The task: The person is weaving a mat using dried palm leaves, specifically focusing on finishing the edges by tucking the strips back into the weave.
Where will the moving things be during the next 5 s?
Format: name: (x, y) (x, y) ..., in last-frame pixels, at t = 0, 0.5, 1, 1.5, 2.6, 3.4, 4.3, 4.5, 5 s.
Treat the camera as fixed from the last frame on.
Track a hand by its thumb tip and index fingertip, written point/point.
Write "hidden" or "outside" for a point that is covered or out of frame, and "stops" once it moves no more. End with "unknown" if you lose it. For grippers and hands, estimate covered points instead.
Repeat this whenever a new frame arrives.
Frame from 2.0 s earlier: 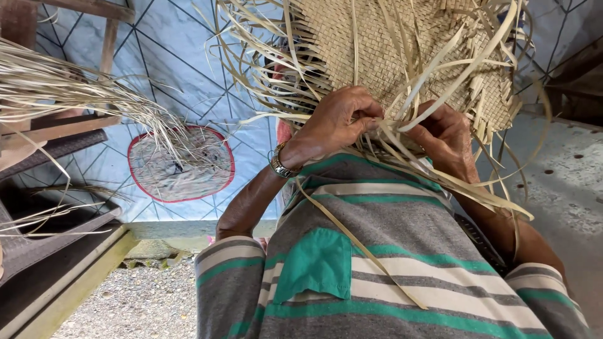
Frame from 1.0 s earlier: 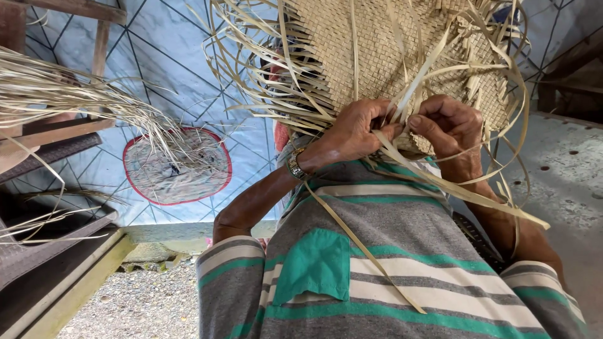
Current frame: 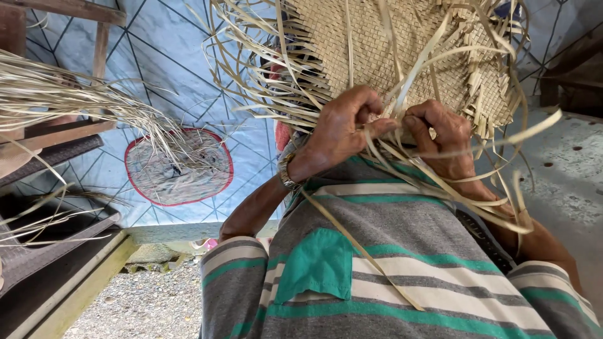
woven palm leaf mat: (400, 61) (399, 63) (398, 60) (400, 60) (399, 62) (412, 59) (420, 64) stops
left hand: (391, 121)/(381, 112) (377, 113)/(371, 116) (371, 126)/(362, 125) (366, 127)/(359, 130) (373, 116)/(375, 119) (390, 116)/(393, 118) (397, 123)/(390, 126) (399, 132)/(393, 132) (394, 129)/(393, 129)
right hand: (407, 119)/(405, 121) (407, 118)/(406, 120) (406, 118)/(403, 122) (406, 117)/(404, 121) (410, 127)/(414, 113) (407, 127)/(405, 112) (406, 139)/(403, 138) (404, 142)/(400, 142) (400, 144)/(400, 132)

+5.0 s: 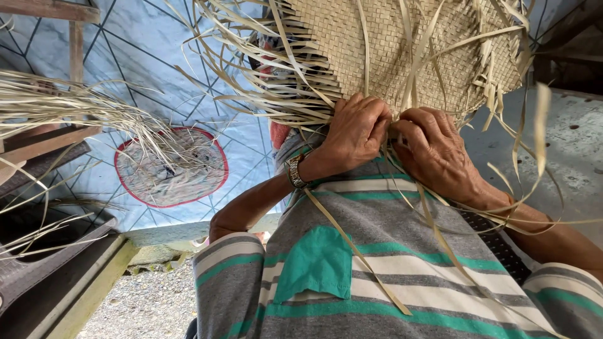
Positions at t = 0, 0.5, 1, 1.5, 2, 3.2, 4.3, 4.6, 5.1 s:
left hand: (389, 122)/(388, 122) (392, 120)/(392, 120) (394, 130)/(391, 129) (391, 131)/(393, 129) (393, 115)/(399, 119) (401, 122)/(391, 126) (406, 116)/(397, 115) (409, 105)/(391, 122) (398, 116)/(400, 117)
right hand: (395, 137)/(394, 125) (398, 127)/(400, 123) (426, 109)/(427, 105) (407, 128)/(417, 124) (395, 139)/(399, 137) (411, 107)/(416, 103) (415, 95)/(423, 106) (415, 101)/(422, 98) (423, 117)/(415, 114)

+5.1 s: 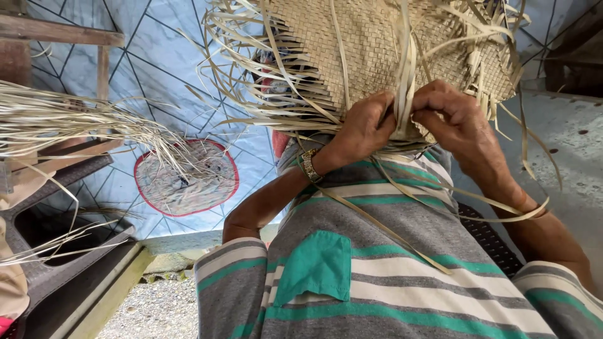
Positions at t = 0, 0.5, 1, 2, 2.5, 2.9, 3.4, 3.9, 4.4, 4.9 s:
woven palm leaf mat: (396, 60) (399, 42) (403, 32) (401, 46) stops
left hand: (393, 119)/(395, 120) (406, 86)/(401, 73) (395, 48)/(396, 53) (418, 77)/(415, 73) (421, 73)/(418, 71) (406, 83)/(407, 89) (407, 94)/(406, 99) (399, 96)/(398, 100) (402, 93)/(406, 96) (393, 107)/(394, 114)
right hand: (416, 118)/(407, 116) (410, 99)/(398, 100) unknown

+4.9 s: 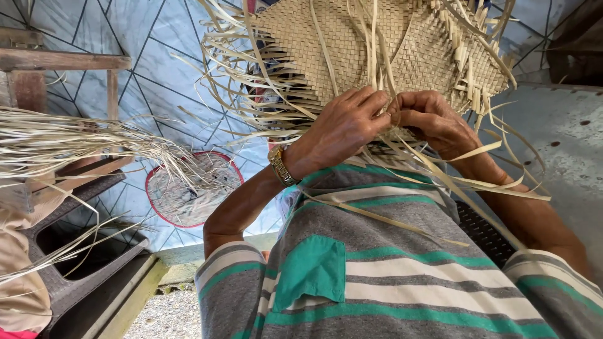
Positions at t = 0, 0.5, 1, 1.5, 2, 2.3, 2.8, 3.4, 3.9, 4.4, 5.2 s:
woven palm leaf mat: (381, 58) (378, 61) (379, 61) (377, 61) (377, 61) (374, 59) (376, 60) (371, 59) (374, 61) (376, 61) (367, 61)
left hand: (379, 112)/(379, 120) (363, 131)/(361, 136) (246, 120)/(245, 119) (334, 110)/(329, 96) (384, 120)/(366, 135) (380, 123)/(366, 132) (378, 122)/(370, 127) (376, 121)/(370, 114) (364, 137)/(358, 135) (357, 128)/(354, 135) (357, 130)/(361, 135)
right hand: (391, 118)/(397, 127) (385, 124)/(384, 133) (395, 124)/(392, 127) (390, 126)/(388, 129) (392, 132)/(389, 122) (387, 135)/(385, 129) (388, 116)/(390, 121) (384, 130)/(383, 122) (384, 136)/(385, 137) (372, 148)/(370, 134) (362, 150)/(364, 151)

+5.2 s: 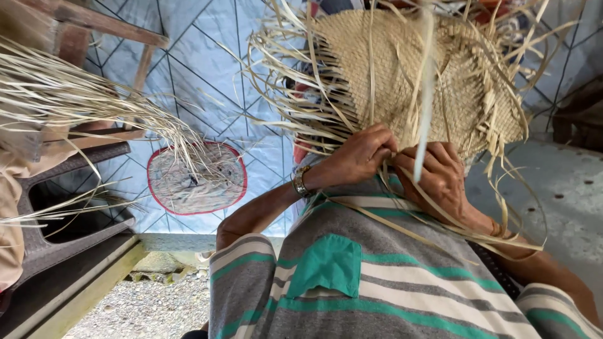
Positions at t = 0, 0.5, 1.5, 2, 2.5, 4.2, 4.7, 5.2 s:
woven palm leaf mat: (415, 83) (425, 82) (420, 85) (422, 83) (419, 83) (419, 81) (423, 83) (428, 87)
left hand: (390, 145)/(393, 150) (400, 154)/(397, 151) (404, 147)/(403, 151) (408, 143)/(402, 147) (411, 139)/(408, 143) (419, 133)/(414, 133) (432, 136)/(424, 125) (440, 135)/(438, 133)
right hand: (394, 163)/(394, 164) (409, 147)/(408, 147) (406, 163)/(408, 163) (421, 154)/(420, 153) (414, 133)/(431, 142) (454, 136)/(441, 133) (420, 143)/(421, 153) (424, 141)/(423, 147)

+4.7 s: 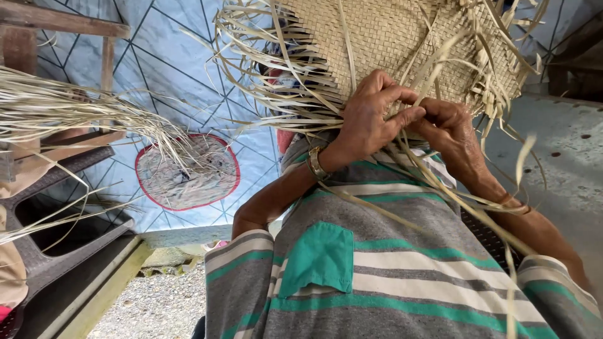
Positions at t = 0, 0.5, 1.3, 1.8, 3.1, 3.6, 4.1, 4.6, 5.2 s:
woven palm leaf mat: (405, 55) (410, 59) (418, 67) (420, 71) (418, 62) (411, 54) (409, 50) (408, 56) (407, 57)
left hand: (420, 113)/(410, 101) (427, 112)/(425, 109) (405, 101)/(402, 99) (404, 113)/(402, 114) (396, 108)/(391, 91) (396, 106)/(389, 116) (405, 105)/(401, 114) (406, 112)/(401, 112) (386, 118)/(379, 128)
right hand: (407, 121)/(409, 132) (411, 119)/(411, 125) (414, 122)/(411, 121) (422, 119)/(414, 122) (404, 119)/(410, 122) (410, 131)/(411, 103) (413, 111)/(408, 105) (405, 103)/(405, 115) (399, 136)/(406, 118)

